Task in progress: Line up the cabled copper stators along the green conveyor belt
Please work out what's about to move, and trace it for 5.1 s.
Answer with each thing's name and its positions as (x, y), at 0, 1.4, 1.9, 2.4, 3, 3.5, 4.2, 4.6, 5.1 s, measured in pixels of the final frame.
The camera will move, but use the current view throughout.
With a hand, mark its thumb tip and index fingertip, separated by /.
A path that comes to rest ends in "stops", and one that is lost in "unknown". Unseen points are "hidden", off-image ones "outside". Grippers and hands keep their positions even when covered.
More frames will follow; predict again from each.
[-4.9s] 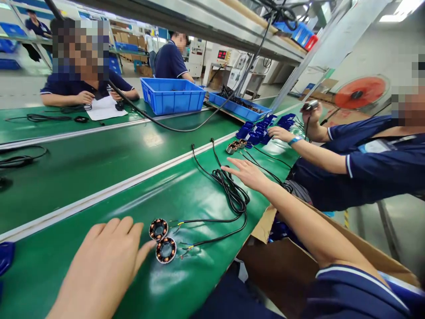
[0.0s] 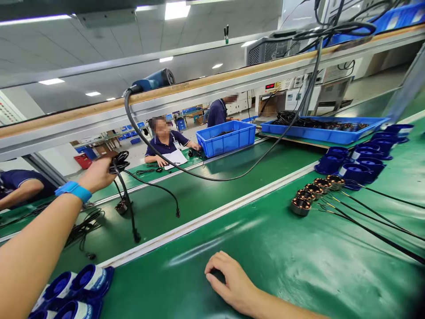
pair of copper stators with black cables: (124, 205) (168, 212) (149, 219) (195, 271) (202, 282) (202, 283) (203, 286) (202, 290) (202, 286)
left hand: (122, 167)/(121, 159) (169, 211)/(168, 207) (144, 209)/(148, 217) (183, 265)/(191, 266) (207, 312)/(202, 293) (204, 317)/(216, 308) (202, 274)/(209, 270) (194, 276)/(214, 277) (199, 288)/(202, 271)
right hand: (212, 276)/(208, 277) (285, 271)/(272, 255) outside outside (245, 293)/(239, 295) (216, 279)/(222, 292) (213, 256)/(215, 267) (213, 253)/(217, 260) (236, 307)/(228, 285)

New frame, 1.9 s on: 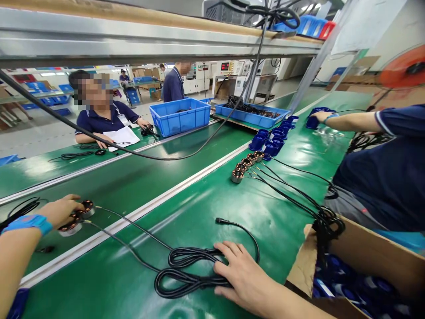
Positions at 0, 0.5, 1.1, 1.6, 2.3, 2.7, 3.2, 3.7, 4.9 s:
pair of copper stators with black cables: (77, 219) (142, 259) (149, 266) (151, 265) (152, 266) (152, 270) (152, 266) stops
pair of copper stators with black cables: (56, 208) (56, 208) (56, 208) (56, 208) (56, 208) (56, 208) (56, 208) (56, 208) (65, 192)
left hand: (70, 208)/(80, 215) (132, 255)/(142, 252) (154, 290)/(150, 275) (152, 294)/(164, 282) (151, 258)/(159, 250) (142, 262)/(164, 255) (148, 271)/(152, 254) (94, 255)/(93, 238) (104, 263)/(112, 254)
right hand: (218, 294)/(216, 274) (373, 262)/(354, 248) (188, 261)/(184, 264) (164, 257)/(171, 264) (163, 237)/(166, 245) (164, 234)/(168, 239) (183, 272)/(176, 257) (180, 230)/(179, 231) (110, 193)/(102, 188)

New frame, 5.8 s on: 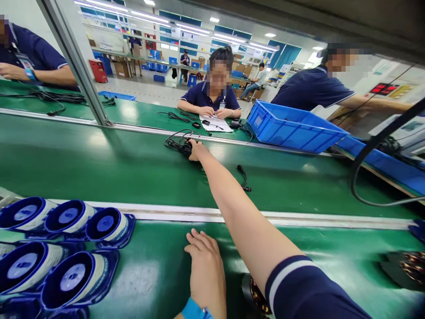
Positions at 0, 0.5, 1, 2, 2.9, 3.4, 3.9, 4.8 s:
pair of copper stators with black cables: (187, 148) (196, 153) (225, 271) outside (326, 273) (309, 265) (278, 252) (286, 253)
left hand: (206, 254)/(203, 234) (204, 253)/(203, 234) outside unknown
right hand: (192, 160)/(190, 142) (202, 163)/(201, 150) (231, 281)/(202, 238) outside outside outside outside/(391, 307) (318, 264)/(292, 249)

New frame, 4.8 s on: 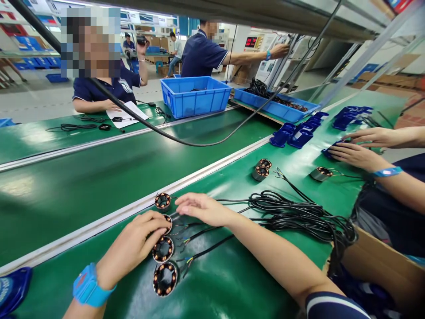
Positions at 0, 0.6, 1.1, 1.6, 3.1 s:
pair of copper stators with black cables: (163, 214) (163, 214) (163, 213) (161, 211) (163, 293)
black power tool cord: (196, 145) (196, 145) (196, 145) (196, 145) (182, 133)
left hand: (162, 227)/(171, 225) (162, 204)/(171, 203) (163, 202)/(167, 202) (167, 212)/(166, 206) unknown
right hand: (179, 209)/(176, 206) (173, 195)/(177, 197) (176, 205)/(179, 197) (180, 188)/(174, 196) (225, 108)/(214, 116)

